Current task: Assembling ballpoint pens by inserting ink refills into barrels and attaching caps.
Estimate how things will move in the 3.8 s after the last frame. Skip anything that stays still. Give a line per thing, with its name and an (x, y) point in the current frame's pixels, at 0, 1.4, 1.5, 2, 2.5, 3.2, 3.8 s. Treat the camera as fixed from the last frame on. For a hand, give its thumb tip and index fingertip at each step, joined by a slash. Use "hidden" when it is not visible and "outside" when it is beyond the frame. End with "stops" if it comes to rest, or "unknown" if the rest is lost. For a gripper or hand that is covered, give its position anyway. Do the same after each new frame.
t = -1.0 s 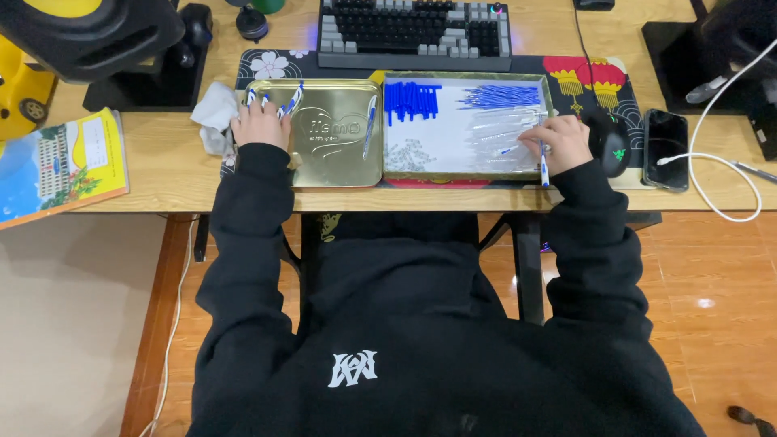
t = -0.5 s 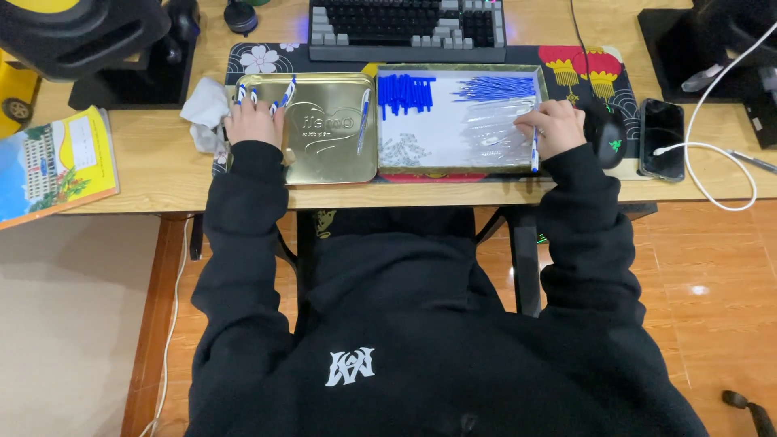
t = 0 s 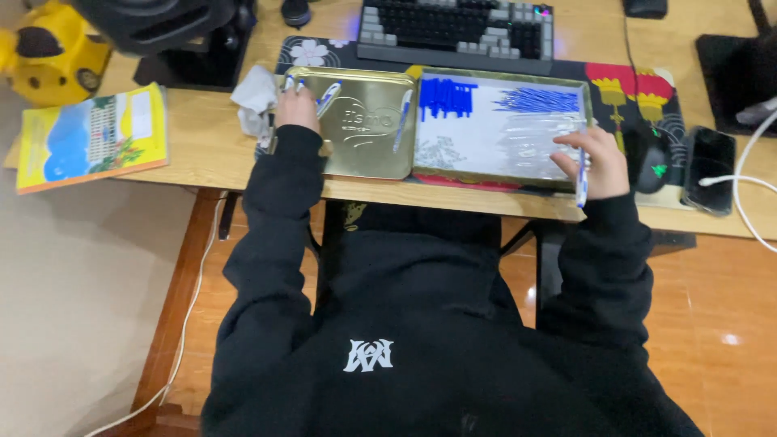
blue and white capped ballpoint pen: (583, 176) (512, 227) (519, 233) (513, 232) (504, 241) (514, 246) (542, 251)
blue and clear ballpoint pen: (299, 89) (438, 181) (436, 187) (458, 197) (453, 195) (450, 191) (448, 210)
left hand: (311, 98)/(307, 99) (422, 177)/(417, 168) (421, 179)/(413, 168) (454, 198)/(445, 185) (454, 197)/(445, 186) (452, 193)/(448, 181) (464, 206)/(459, 207)
right hand: (551, 156)/(556, 140) (501, 187)/(502, 166) (503, 191)/(509, 171) (464, 199)/(465, 193) (459, 201)/(458, 196) (470, 202)/(457, 195) (519, 196)/(511, 196)

